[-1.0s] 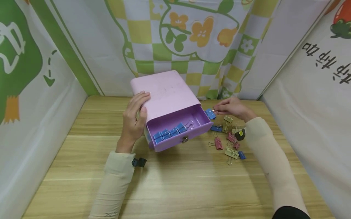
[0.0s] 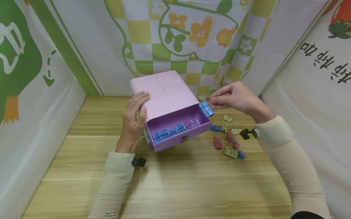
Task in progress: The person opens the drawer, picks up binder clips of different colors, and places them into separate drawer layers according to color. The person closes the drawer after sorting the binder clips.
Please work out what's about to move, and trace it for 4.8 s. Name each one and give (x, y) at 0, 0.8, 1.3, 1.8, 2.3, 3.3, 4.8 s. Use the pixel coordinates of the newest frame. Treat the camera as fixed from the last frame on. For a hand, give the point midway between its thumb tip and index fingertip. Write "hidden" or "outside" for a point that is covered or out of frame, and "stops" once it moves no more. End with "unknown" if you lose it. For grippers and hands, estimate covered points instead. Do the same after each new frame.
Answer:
blue binder clip: (206, 109) (188, 122) stops
blue binder clip: (216, 128) (216, 128) (216, 128) (216, 128) (216, 128) (207, 133) (214, 107)
right hand: (205, 101) (185, 114) (189, 113) (207, 108) (214, 125) (208, 130) (215, 102)

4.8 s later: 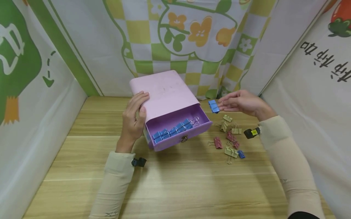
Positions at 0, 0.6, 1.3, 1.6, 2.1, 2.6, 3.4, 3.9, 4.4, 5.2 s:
blue binder clip: (214, 106) (200, 111) (189, 114) (188, 113) stops
right hand: (215, 102) (202, 103) (191, 107) (189, 105) (191, 106) (196, 107) (222, 122) (231, 142) (233, 151) (238, 152)

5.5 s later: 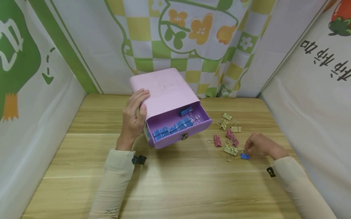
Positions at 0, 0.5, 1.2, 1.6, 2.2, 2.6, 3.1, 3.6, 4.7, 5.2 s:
small blue binder clip: (245, 156) (240, 159) (235, 135) (228, 119) (209, 108) (199, 110) (199, 119) stops
right hand: (239, 153) (237, 155) (232, 135) (225, 118) (207, 107) (196, 109) (192, 110) (198, 115) (180, 142) (180, 140)

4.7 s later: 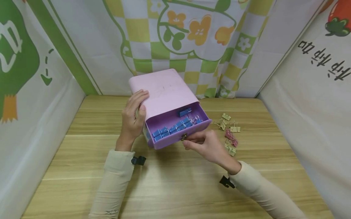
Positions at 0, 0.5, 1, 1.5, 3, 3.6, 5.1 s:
purple drawer with metal pull: (179, 127) (179, 127) (179, 127) (177, 124) (173, 114) stops
left hand: (142, 101) (142, 101) (142, 101) (142, 101) (142, 101) (142, 101) (142, 110)
right hand: (179, 142) (179, 141) (176, 141) (174, 135) (167, 120) (166, 121) (167, 131)

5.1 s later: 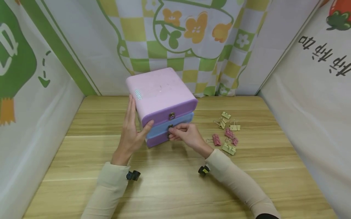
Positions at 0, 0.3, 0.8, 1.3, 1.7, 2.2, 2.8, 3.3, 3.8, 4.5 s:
light blue drawer with metal pull: (168, 128) (168, 127) (171, 129) (174, 134) stops
left hand: (139, 110) (139, 109) (139, 108) (139, 109) (139, 109) (137, 109) (134, 100) stops
right hand: (165, 131) (167, 130) (170, 133) (175, 142) (178, 148) (179, 152) (198, 154) (215, 157) (221, 150) (225, 145)

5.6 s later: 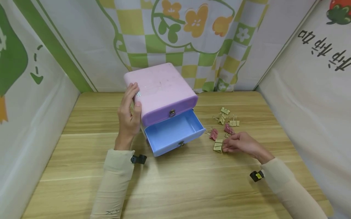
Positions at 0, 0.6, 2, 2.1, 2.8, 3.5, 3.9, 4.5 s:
large yellow binder clip: (218, 146) (218, 138) (186, 123) (183, 123) (163, 137) (157, 143) stops
right hand: (218, 142) (220, 135) (190, 117) (187, 118) (165, 131) (157, 137) (158, 137) (183, 115)

